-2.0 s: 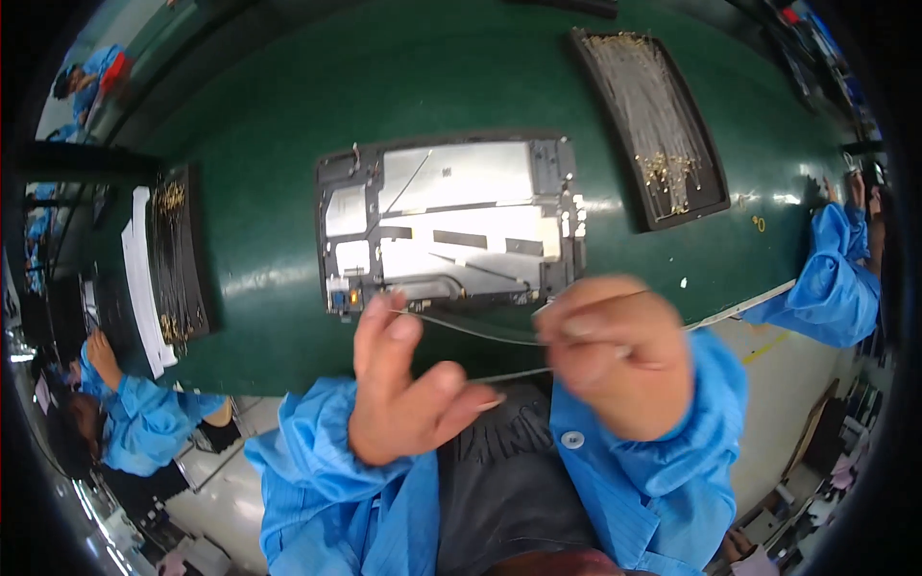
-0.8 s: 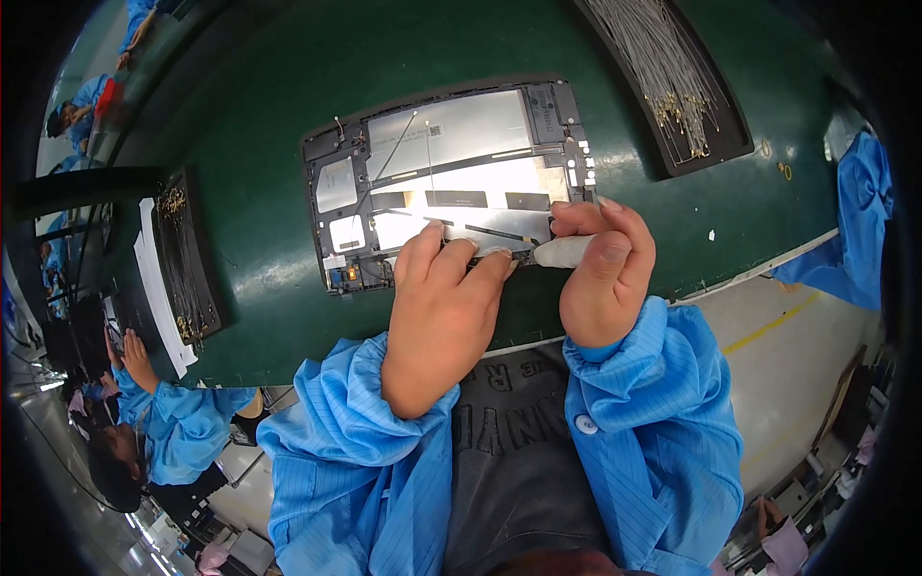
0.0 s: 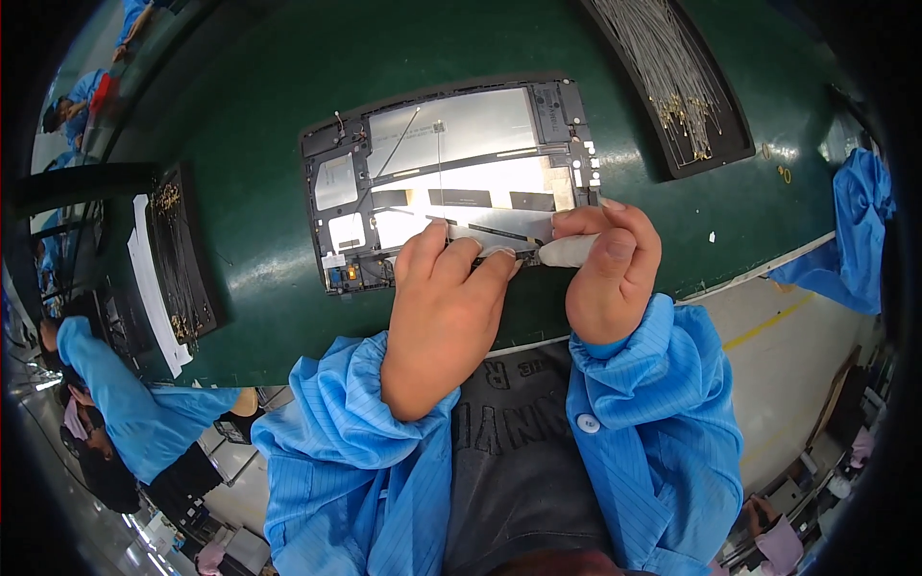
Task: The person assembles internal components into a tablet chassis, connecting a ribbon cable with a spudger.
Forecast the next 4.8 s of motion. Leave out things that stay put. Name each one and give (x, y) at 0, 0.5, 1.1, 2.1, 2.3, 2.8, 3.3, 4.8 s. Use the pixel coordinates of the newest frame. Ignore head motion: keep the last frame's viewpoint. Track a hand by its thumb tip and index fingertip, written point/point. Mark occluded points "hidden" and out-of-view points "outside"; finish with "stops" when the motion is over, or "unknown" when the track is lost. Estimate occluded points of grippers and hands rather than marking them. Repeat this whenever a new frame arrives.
black and silver tablet chassis: (449, 184) (449, 184) (449, 184) (445, 223) (453, 236) (219, 113) (131, 149) (131, 149)
white-wrapped spudger tool: (568, 252) (563, 254) (557, 234) hidden hidden (604, 178) hidden hidden
left hand: (501, 278)/(504, 257) (499, 278)/(508, 256) (453, 241)/(464, 218) (324, 227)/(330, 241) (342, 248)/(353, 267) (177, 168)/(207, 153) (225, 64)/(255, 87) (190, 227)/(185, 231)
right hand: (597, 245)/(605, 203) (590, 250)/(596, 206) (565, 188)/(558, 180) (613, 184)/(612, 182) (616, 169)/(616, 172) (607, 108)/(599, 113) (598, 150)/(594, 147) (444, 323)/(445, 302)

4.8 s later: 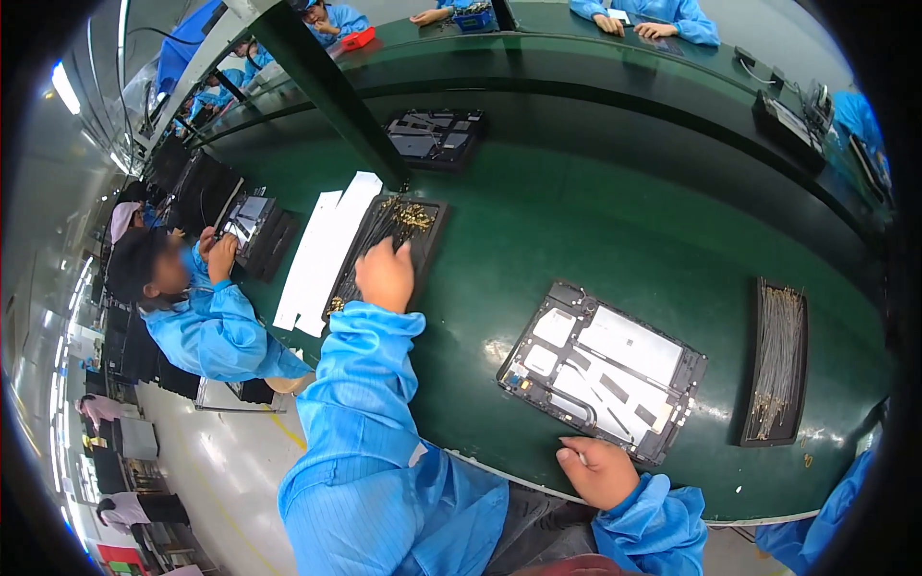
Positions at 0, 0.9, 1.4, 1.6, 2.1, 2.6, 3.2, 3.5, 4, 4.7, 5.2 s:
white-wrapped spudger tool: hidden (598, 446) (581, 483) (587, 483) (606, 402) (596, 395) (606, 385) (602, 381) (595, 397) (577, 361) (620, 408)
thin black coaxial cable: hidden (518, 335) (479, 401) (482, 400) (475, 377) (481, 372) (478, 379) (525, 389) (537, 393) (540, 388) (575, 329)
left hand: (413, 243)/(402, 239) (482, 336)/(487, 326) (541, 436)/(553, 423) (548, 435)/(559, 424) (547, 396)/(555, 386) (549, 398)/(559, 387) (536, 386)/(538, 392) (509, 359)/(513, 352) (548, 405)/(553, 408) (542, 409)/(548, 412) (513, 375)/(531, 395)
right hand: (564, 457)/(566, 444) (595, 389)/(590, 368) (574, 437)/(558, 438) (582, 436)/(566, 437) (639, 378)/(638, 360) (620, 390)/(623, 371) (631, 358)/(624, 352) (632, 354)/(627, 341) (612, 346)/(606, 338) (565, 368)/(568, 354) (704, 363)/(701, 361)

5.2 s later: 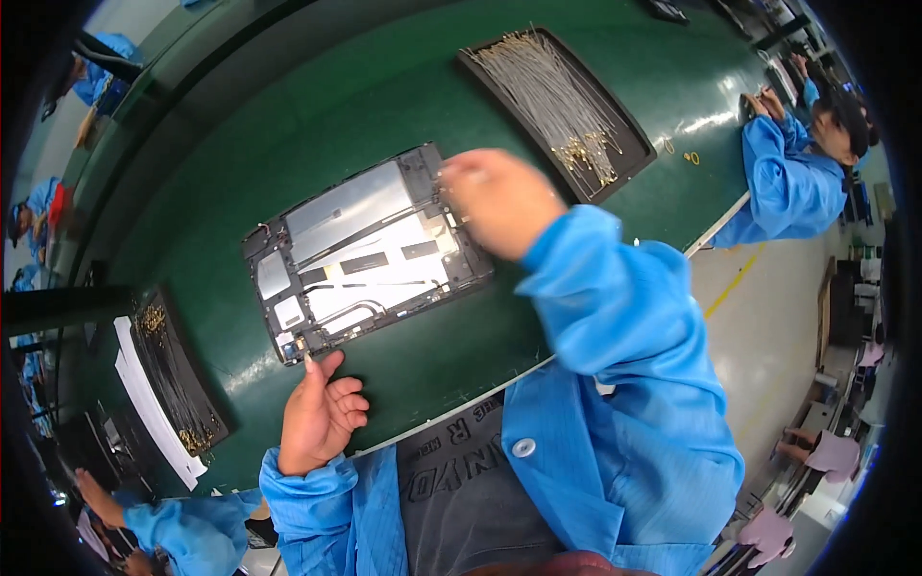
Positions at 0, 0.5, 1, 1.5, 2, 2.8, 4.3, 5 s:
black and silver tablet chassis: (366, 252) (366, 252) (366, 252) (366, 252) (366, 252) (353, 252) (155, 186) (93, 300)
white-wrapped spudger tool: (401, 303) (493, 307) (596, 309) (507, 316) (456, 282) (446, 270) (515, 215) (499, 214)
left hand: (305, 363)/(340, 358) (307, 361)/(337, 358) (423, 405)/(407, 367) (417, 323)/(412, 311) (412, 316)/(408, 301) (357, 295)/(358, 282) (148, 226)/(168, 219) (233, 338)/(225, 329)
right hand: (446, 178)/(452, 177) (589, 174)/(595, 169) (564, 315)/(561, 302) (482, 254)/(461, 254) (480, 256)/(468, 220) (452, 229)/(443, 216) (529, 161)/(518, 161) (502, 160)/(498, 158)

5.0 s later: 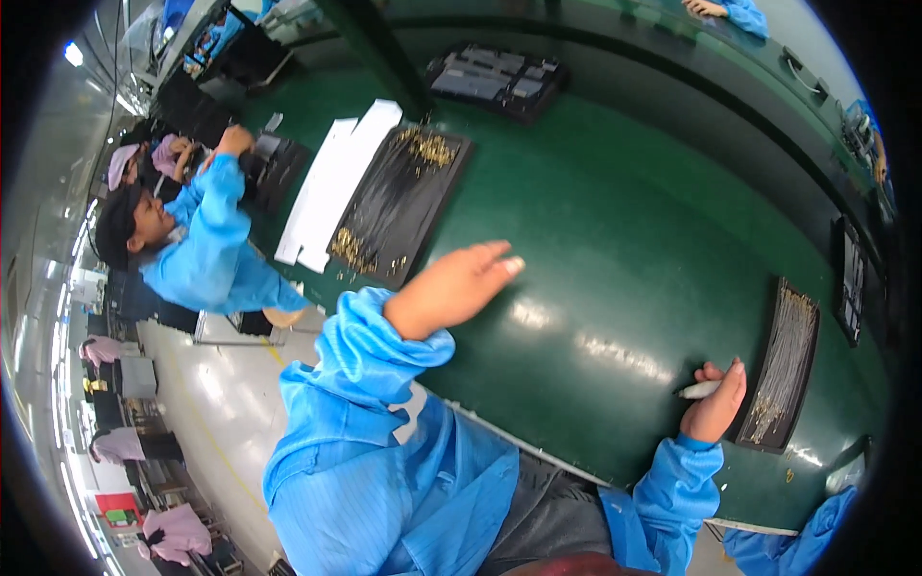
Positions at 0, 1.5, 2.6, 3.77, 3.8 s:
white-wrapped spudger tool: (700, 389) hidden hidden (611, 424) (612, 424)
thin black coaxial cable: hidden (479, 372) (468, 367) (479, 357) (476, 353)
left hand: (513, 261)/(495, 239) (564, 421)/(580, 406) (556, 413)/(563, 402) (565, 391)/(570, 388) (563, 384)/(568, 381)
right hand: (738, 367)/(731, 359) (595, 421)/(599, 412) (586, 414)/(585, 407) (600, 388)/(589, 392) (603, 384)/(591, 387)

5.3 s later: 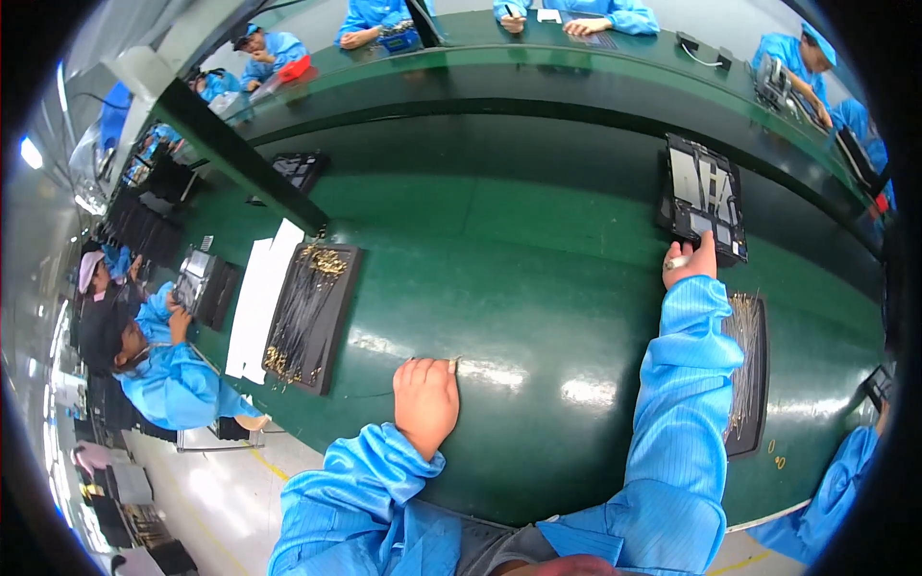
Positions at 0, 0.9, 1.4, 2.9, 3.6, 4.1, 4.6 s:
black and silver tablet chassis: (703, 199) (519, 389) (511, 393) (554, 371) stops
white-wrapped spudger tool: (676, 262) (482, 556) hidden (555, 430) (540, 428) (490, 407) (550, 411)
thin black coaxial cable: hidden hidden hidden (420, 404) (412, 418) (410, 420) (410, 388)
left hand: (451, 372)/(445, 367) (371, 361)/(380, 374) (423, 429)/(433, 428) (494, 437)/(501, 425) (496, 436)/(499, 424) (488, 438)/(497, 423) (435, 398)/(447, 402)
right hand: (710, 229)/(693, 236) (441, 511)/(430, 503) (608, 319)/(630, 305) (590, 416)/(610, 380) (565, 415)/(579, 387) (497, 432)/(498, 406) (575, 370)/(574, 356)

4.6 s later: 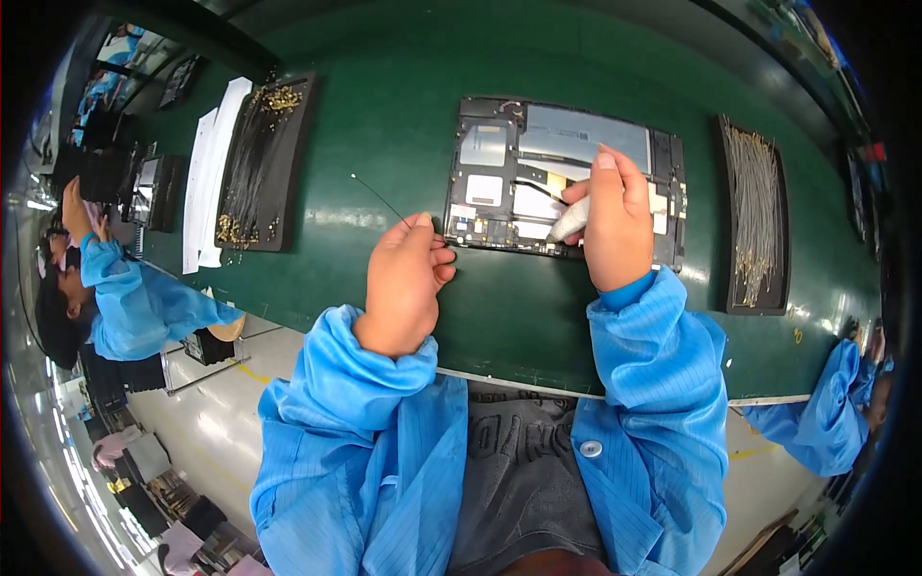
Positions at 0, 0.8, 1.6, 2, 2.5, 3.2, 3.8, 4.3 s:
white-wrapped spudger tool: (572, 219) (457, 189) hidden hidden hidden hidden (675, 297) (663, 261)
thin black coaxial cable: (389, 206) hidden (533, 139) stops
thin gray coaxial cable: hidden hidden hidden hidden (591, 245) (557, 318) (516, 285) (478, 254)
left hand: (422, 219)/(436, 226) (484, 259)/(491, 267) (456, 233)/(493, 254) (513, 278)/(526, 266) (549, 253)/(548, 227) (545, 332)/(551, 320) (589, 269)/(598, 259) (588, 264)/(597, 254)
right hand: (603, 158)/(591, 154) (469, 204)/(470, 181) (739, 273)/(745, 268) (716, 285)/(702, 277) (603, 304)/(594, 266) (569, 336)/(553, 338) (719, 251)/(715, 231) (702, 254)/(708, 219)

